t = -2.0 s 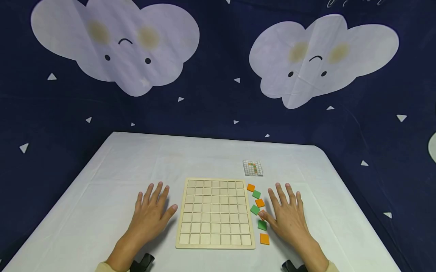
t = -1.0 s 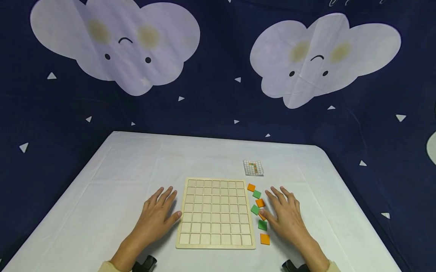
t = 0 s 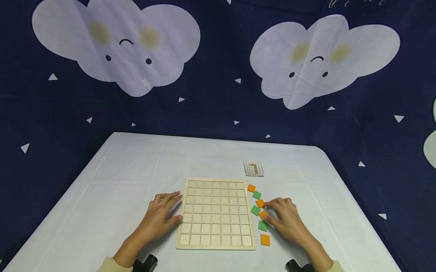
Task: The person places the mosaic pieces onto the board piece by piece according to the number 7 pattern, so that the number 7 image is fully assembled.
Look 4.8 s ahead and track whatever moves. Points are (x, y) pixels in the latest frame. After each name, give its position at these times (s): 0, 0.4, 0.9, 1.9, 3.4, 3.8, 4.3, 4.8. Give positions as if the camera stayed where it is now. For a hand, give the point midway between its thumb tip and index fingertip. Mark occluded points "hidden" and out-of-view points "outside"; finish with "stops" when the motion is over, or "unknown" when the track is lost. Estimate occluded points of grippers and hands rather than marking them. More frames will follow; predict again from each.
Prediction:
orange square mosaic tile: (263, 215) (264, 216) (264, 216) (264, 218) (265, 217) (262, 214) (254, 210) (246, 204)
right hand: (265, 212) (265, 216) (265, 216) (268, 220) (268, 219) (265, 216) (258, 212) (249, 206)

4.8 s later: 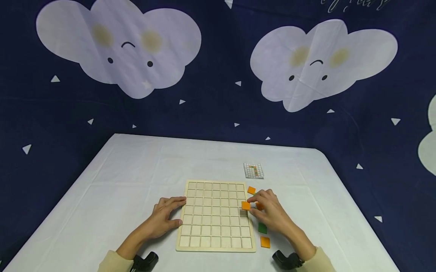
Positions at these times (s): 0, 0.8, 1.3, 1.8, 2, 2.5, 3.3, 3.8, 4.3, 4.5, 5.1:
orange square mosaic tile: (246, 206) (232, 200) (224, 197) (218, 196) (216, 195) (211, 193) stops
right hand: (249, 207) (235, 201) (227, 198) (221, 196) (219, 195) (214, 193) stops

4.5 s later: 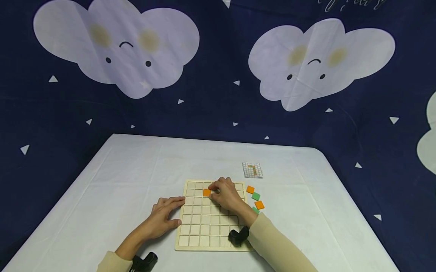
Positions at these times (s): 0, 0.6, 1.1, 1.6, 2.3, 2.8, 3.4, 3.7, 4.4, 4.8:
right hand: (210, 193) (210, 192) (215, 189) (223, 189) (235, 188) (243, 190) (251, 193) (254, 195) stops

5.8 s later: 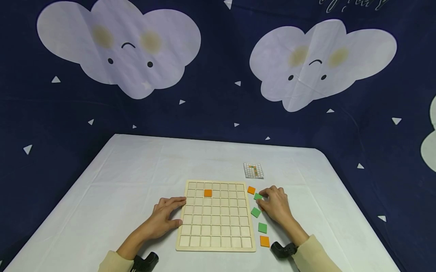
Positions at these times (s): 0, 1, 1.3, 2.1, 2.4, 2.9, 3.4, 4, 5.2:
green square mosaic tile: (258, 197) (252, 195) (250, 194) (238, 193) (233, 192) (226, 191) (222, 191) (218, 192) (217, 194)
right hand: (259, 198) (254, 196) (250, 196) (239, 194) (234, 193) (226, 192) (221, 192) (218, 192) (217, 194)

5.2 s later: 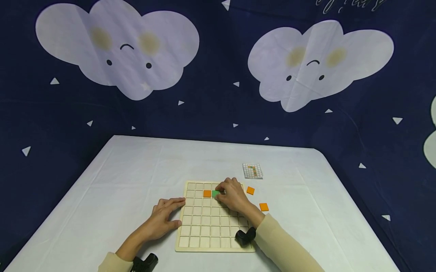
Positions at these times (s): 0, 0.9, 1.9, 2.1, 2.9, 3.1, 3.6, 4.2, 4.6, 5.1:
right hand: (216, 195) (216, 193) (225, 190) (227, 190) (237, 190) (240, 189) (246, 189) (251, 190) stops

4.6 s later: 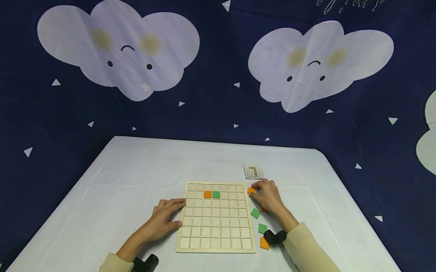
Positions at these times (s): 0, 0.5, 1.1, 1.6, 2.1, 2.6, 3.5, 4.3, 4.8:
orange square mosaic tile: (251, 190) (251, 190) (251, 190) (252, 189) (248, 188) (243, 189) (231, 191) (227, 193) (225, 194)
right hand: (252, 191) (252, 191) (253, 191) (253, 190) (250, 189) (245, 190) (232, 193) (227, 194) (226, 194)

